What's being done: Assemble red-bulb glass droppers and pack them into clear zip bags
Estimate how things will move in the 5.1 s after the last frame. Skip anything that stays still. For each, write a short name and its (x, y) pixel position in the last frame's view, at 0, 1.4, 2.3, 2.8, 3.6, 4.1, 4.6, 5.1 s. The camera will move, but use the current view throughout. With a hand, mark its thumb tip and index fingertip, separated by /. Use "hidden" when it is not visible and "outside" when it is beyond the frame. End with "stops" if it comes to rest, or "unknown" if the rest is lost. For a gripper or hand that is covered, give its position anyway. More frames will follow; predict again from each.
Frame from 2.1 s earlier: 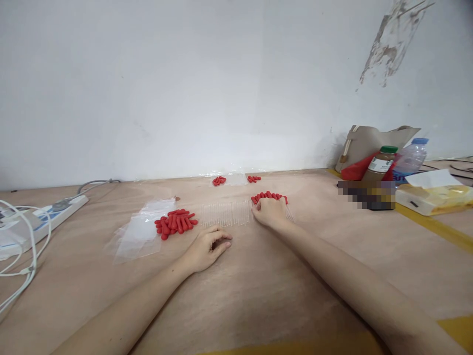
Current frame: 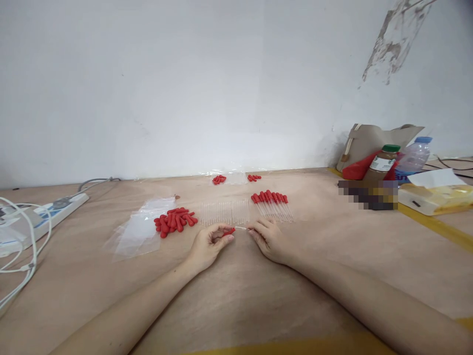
red rubber bulb: (228, 231) (228, 246) (244, 209) (254, 199) stops
clear glass dropper tube: (242, 229) (242, 243) (255, 221) (262, 210) hidden hidden hidden hidden
red rubber bulb: hidden hidden hidden hidden hidden hidden (195, 211) (230, 230)
clear glass dropper tube: hidden hidden hidden hidden hidden hidden (267, 213) (248, 228)
left hand: (233, 236)/(233, 229) (236, 246)/(238, 246) (226, 238)/(228, 227) (227, 240)/(230, 241) (228, 241)/(231, 242) (200, 220)/(197, 217) (199, 212)/(202, 212) (234, 235)/(233, 228)
right hand: (252, 232)/(246, 232) (250, 243)/(248, 247) (261, 225)/(262, 230) (264, 203)/(267, 211) (251, 206)/(255, 211) (250, 205)/(252, 208) (271, 219)/(264, 213) (258, 229)/(255, 232)

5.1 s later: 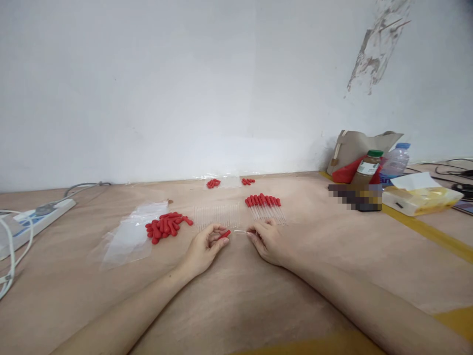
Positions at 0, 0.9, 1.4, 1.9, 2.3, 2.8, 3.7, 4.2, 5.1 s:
red rubber bulb: (224, 235) (225, 245) (224, 250) (226, 241) (244, 201) stops
clear glass dropper tube: (242, 232) (240, 241) (239, 246) (238, 242) (250, 218) hidden hidden hidden hidden
red rubber bulb: hidden hidden hidden hidden hidden hidden hidden (190, 220) (218, 234)
clear glass dropper tube: hidden hidden hidden hidden hidden hidden hidden (248, 199) (236, 233)
left hand: (228, 239)/(227, 233) (231, 245)/(234, 247) (232, 251)/(233, 252) (224, 243)/(230, 234) (219, 246)/(220, 249) (219, 246)/(220, 248) (196, 224)/(197, 222) (190, 220)/(193, 221) (221, 236)/(220, 228)
right hand: (251, 233)/(248, 236) (252, 238)/(243, 241) (245, 244)/(244, 250) (243, 244)/(243, 247) (251, 210)/(254, 219) (245, 205)/(251, 211) (238, 210)/(243, 213) (249, 199)/(249, 206) (247, 237)/(245, 238)

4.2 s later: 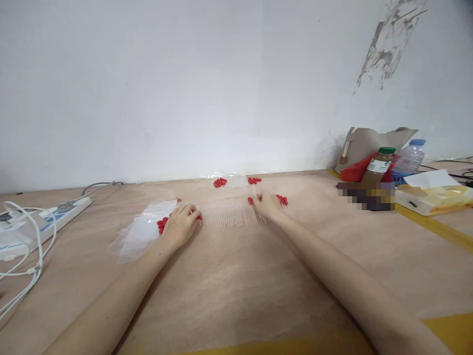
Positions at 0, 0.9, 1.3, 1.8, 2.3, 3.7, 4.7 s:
red rubber bulb: (199, 217) (227, 231) (229, 233) (230, 243) (230, 247) (250, 201) (251, 200)
clear glass dropper tube: (255, 197) (244, 230) (244, 234) (245, 239) (245, 244) (254, 215) hidden
left hand: (199, 217)/(202, 218) (229, 233)/(229, 225) (233, 236)/(236, 232) (238, 245)/(239, 248) (238, 249)/(239, 249) (229, 244)/(231, 245) (194, 214)/(194, 215)
right hand: (256, 197)/(256, 204) (255, 233)/(253, 235) (253, 236)/(250, 239) (255, 236)/(249, 239) (251, 242)/(251, 248) (253, 206)/(255, 211) (267, 217)/(261, 212)

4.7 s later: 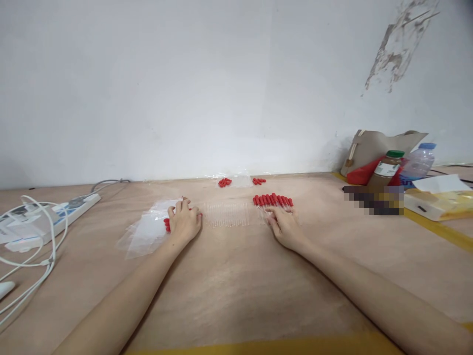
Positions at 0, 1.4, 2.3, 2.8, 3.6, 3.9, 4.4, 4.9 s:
red rubber bulb: hidden (238, 236) (240, 243) (238, 233) (252, 202) stops
clear glass dropper tube: (268, 212) (250, 234) (250, 242) (249, 236) (255, 214) hidden hidden hidden
pile of red rubber bulbs: (176, 223) (176, 223) (176, 223) (176, 223) (176, 223) (176, 223) (185, 218) (189, 217)
left hand: (200, 212)/(201, 213) (242, 239)/(244, 239) (244, 245)/(244, 247) (236, 235)/(239, 227) (237, 239)/(231, 245) (236, 240)/(230, 245) (196, 205)/(189, 201) (199, 213)/(197, 209)
right hand: (273, 217)/(267, 212) (259, 234)/(250, 235) (253, 241)/(253, 246) (254, 238)/(256, 241) (253, 205)/(257, 211) (252, 205)/(257, 209) (247, 210)/(251, 215) (248, 210)/(251, 215)

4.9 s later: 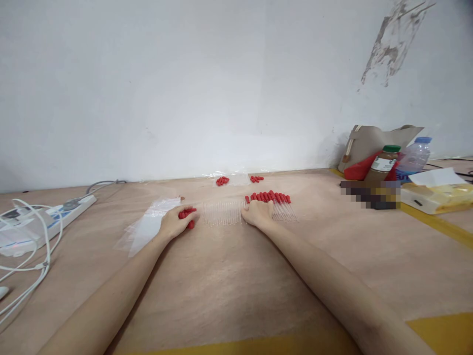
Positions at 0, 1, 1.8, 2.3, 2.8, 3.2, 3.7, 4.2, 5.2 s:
red rubber bulb: hidden hidden (208, 207) (235, 231) (235, 232) (235, 236) (235, 239) (235, 244) (250, 199)
clear glass dropper tube: hidden (257, 200) (271, 213) (259, 219) (250, 230) (249, 234) (249, 236) (249, 241) (256, 211)
pile of red rubber bulbs: (186, 217) (202, 216) stops
stack of clear zip bags: (150, 225) (159, 221) (164, 224) stops
left hand: (197, 213)/(194, 209) (209, 206)/(207, 206) (218, 208)/(216, 207) (238, 234)/(234, 231) (239, 236)/(237, 229) (241, 238)/(243, 238) (242, 241)/(243, 242) (243, 246)/(244, 245) (236, 241)/(238, 241)
right hand: (245, 208)/(249, 214) (258, 202)/(260, 208) (273, 215)/(270, 217) (267, 223)/(260, 222) (259, 233)/(255, 234) (256, 234)/(251, 236) (257, 235)/(255, 239) (252, 240)/(254, 247) (255, 201)/(258, 209)

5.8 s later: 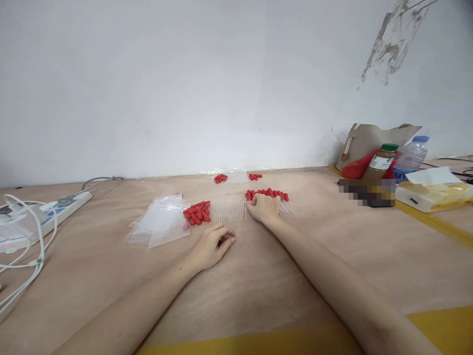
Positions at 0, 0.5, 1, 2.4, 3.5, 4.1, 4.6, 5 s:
red rubber bulb: hidden hidden (191, 209) (235, 230) (237, 240) (253, 205) (252, 198) (252, 197)
clear glass dropper tube: hidden hidden (259, 204) (249, 229) (248, 239) (264, 216) hidden hidden
left hand: (233, 239)/(236, 239) (234, 238)/(236, 239) (202, 207)/(195, 210) (238, 232)/(241, 231) (242, 243)/(243, 246) (233, 236)/(235, 225) (234, 237)/(237, 232) (233, 237)/(236, 236)
right hand: (249, 201)/(253, 206) (248, 208)/(250, 211) (255, 198)/(261, 206) (258, 232)/(254, 233) (254, 237)/(253, 244) (264, 217)/(266, 223) (254, 203)/(256, 204) (252, 202)/(255, 204)

